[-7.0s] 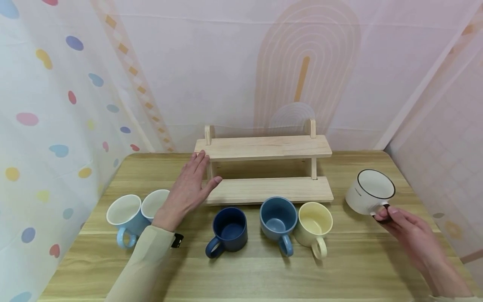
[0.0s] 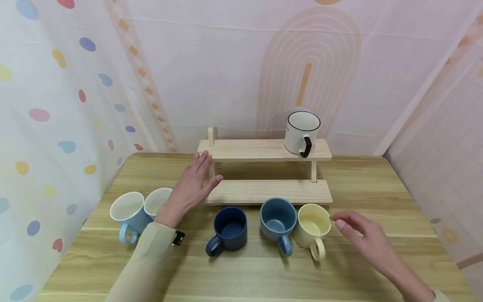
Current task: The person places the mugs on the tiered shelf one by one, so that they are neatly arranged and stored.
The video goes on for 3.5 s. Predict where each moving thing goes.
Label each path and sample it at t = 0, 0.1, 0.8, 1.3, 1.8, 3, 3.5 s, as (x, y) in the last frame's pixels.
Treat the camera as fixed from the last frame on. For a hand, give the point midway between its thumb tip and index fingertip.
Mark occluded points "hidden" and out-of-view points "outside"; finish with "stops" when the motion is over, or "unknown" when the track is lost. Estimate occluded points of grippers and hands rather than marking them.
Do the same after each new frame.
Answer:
pale yellow mug: (312, 226) (312, 226) (312, 226) (312, 226) (312, 226) (323, 208) (316, 188)
right hand: (322, 217) (323, 220) (314, 238) (307, 245) (305, 249) (327, 229) (322, 215)

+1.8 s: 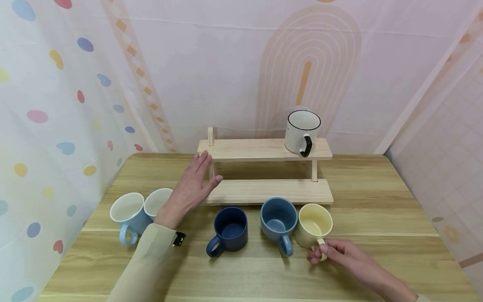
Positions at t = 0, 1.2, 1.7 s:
pale yellow mug: (313, 226) (324, 207) (317, 188)
right hand: (306, 249) (328, 229) (323, 215)

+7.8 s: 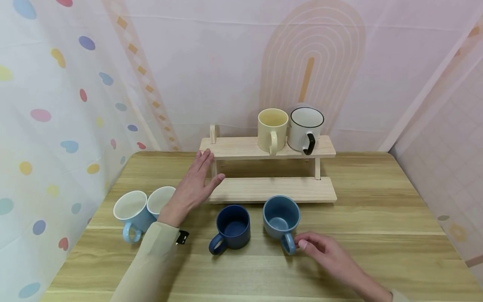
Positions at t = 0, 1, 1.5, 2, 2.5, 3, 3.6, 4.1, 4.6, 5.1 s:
slate blue mug: (281, 219) (282, 219) (278, 211) (273, 193) (264, 176) (255, 161) (246, 145) (241, 134) (239, 128) (238, 125)

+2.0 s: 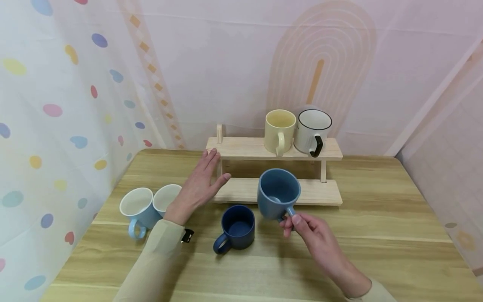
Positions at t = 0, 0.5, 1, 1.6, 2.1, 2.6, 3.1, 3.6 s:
slate blue mug: (278, 194) (269, 177) (262, 162) (252, 145) (248, 134) (245, 128) stops
right hand: (276, 219) (265, 203) (255, 187) (242, 169) (235, 156) (232, 147) (229, 141) (228, 141)

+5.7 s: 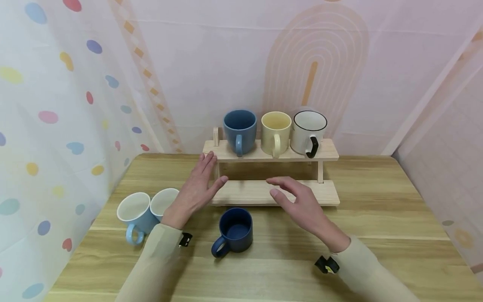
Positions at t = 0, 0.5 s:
right hand: (257, 186) (285, 198)

